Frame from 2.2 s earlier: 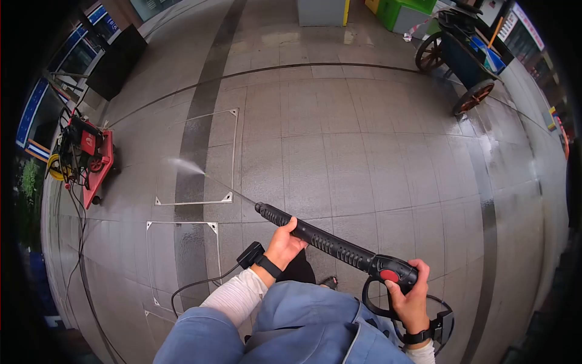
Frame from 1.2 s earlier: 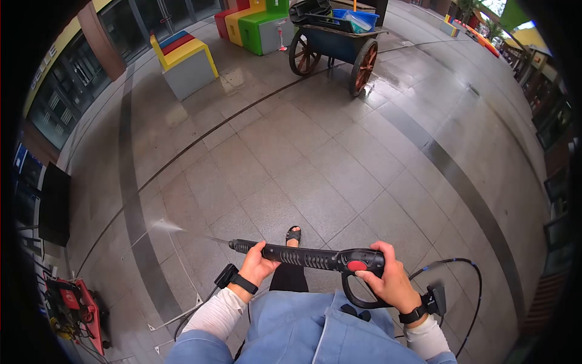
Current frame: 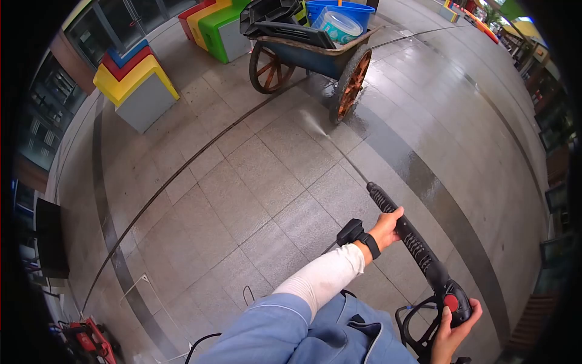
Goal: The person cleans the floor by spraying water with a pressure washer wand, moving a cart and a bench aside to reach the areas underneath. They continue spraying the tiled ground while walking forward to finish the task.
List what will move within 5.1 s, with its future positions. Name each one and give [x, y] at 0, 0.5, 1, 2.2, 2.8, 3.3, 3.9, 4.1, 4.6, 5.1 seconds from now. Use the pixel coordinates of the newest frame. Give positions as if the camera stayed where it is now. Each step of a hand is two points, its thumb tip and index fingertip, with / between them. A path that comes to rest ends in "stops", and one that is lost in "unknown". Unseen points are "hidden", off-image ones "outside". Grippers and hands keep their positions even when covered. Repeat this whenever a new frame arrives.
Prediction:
black pressure washer wand: [412, 240] [391, 170] [379, 129] [374, 169] [388, 183] [307, 236] [254, 260] [235, 276] [290, 290] [172, 311]
left hand: [399, 208]/[402, 215] [362, 147]/[366, 154] [361, 116]/[367, 123] [356, 146]/[362, 152] [372, 157]/[378, 165] [280, 215]/[286, 219] [238, 233]/[244, 238] [216, 252]/[223, 256] [304, 246]/[315, 253] [168, 285]/[174, 287]
right hand: [449, 309]/[471, 299] [454, 191]/[467, 180] [424, 145]/[440, 136] [425, 205]/[447, 189] [441, 236]/[466, 220] [374, 263]/[393, 240] [299, 301]/[317, 283] [278, 307]/[295, 289] outside [188, 350]/[191, 341]

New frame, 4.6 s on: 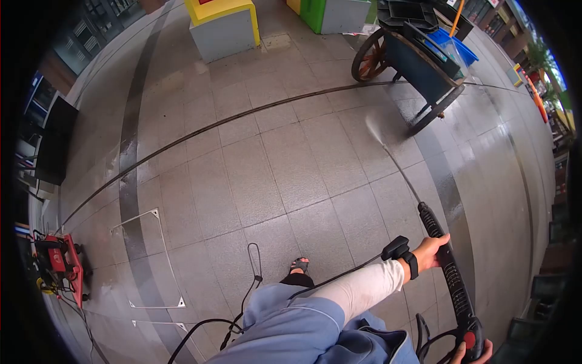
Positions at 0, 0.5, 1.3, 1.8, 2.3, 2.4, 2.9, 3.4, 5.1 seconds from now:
black pressure washer wand: [448, 266] [276, 283] [227, 332] [241, 335] [111, 251] [125, 261] [204, 344] [183, 325] hidden
left hand: [446, 234]/[446, 242] [252, 242]/[258, 247] [212, 292]/[220, 296] [259, 284]/[268, 291] [114, 229]/[119, 232] [126, 234]/[133, 237] [207, 301]/[216, 305] [188, 284]/[195, 289] unknown
right hand: [464, 341]/[487, 336] [328, 339]/[353, 326] outside outside [117, 283]/[117, 271] [133, 306]/[134, 298] outside outside unknown

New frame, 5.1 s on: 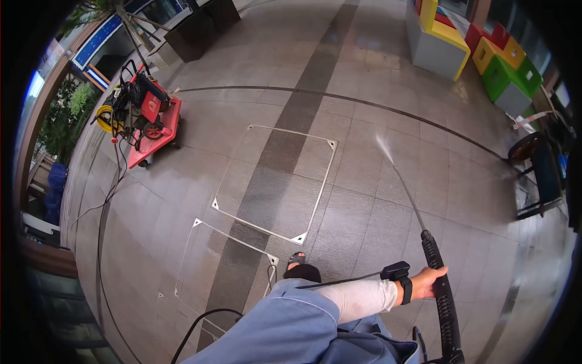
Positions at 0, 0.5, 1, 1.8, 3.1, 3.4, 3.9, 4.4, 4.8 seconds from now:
black pressure washer wand: hidden [307, 294] [260, 287] [257, 258] outside hidden hidden hidden hidden

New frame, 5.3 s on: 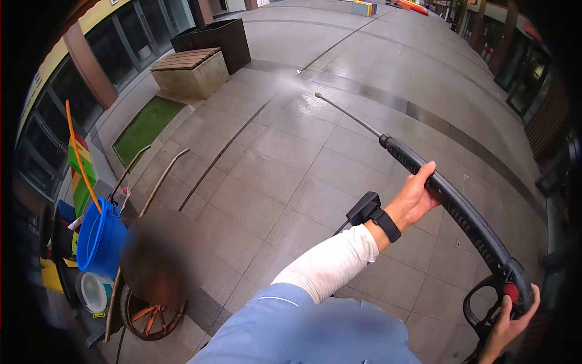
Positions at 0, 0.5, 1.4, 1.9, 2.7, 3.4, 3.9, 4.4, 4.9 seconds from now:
black pressure washer wand: [457, 206] [400, 74] [356, 42] [310, 43] [265, 67] [345, 59] [290, 77] [359, 63] [315, 75]
left hand: [433, 163]/[440, 174] [381, 62]/[387, 67] [336, 43]/[341, 45] [293, 46]/[297, 49] [245, 78]/[249, 80] [334, 59]/[338, 64] [273, 82]/[276, 86] [351, 59]/[353, 64] [304, 78]/[307, 83]
right hand: [513, 298]/[531, 285] [450, 91]/[463, 86] [393, 35]/[398, 31] [343, 31]/[348, 29] [291, 49]/[294, 42] [377, 53]/[386, 48] [329, 61]/[332, 55] [390, 68]/[401, 64] [339, 63]/[347, 60]

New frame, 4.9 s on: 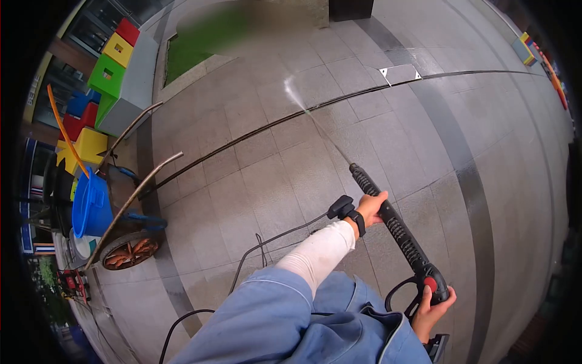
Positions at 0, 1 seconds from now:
black pressure washer wand: [397, 228] [389, 180]
left hand: [386, 194]/[384, 201] [379, 147]/[379, 156]
right hand: [429, 288]/[446, 286] [419, 244]/[439, 244]

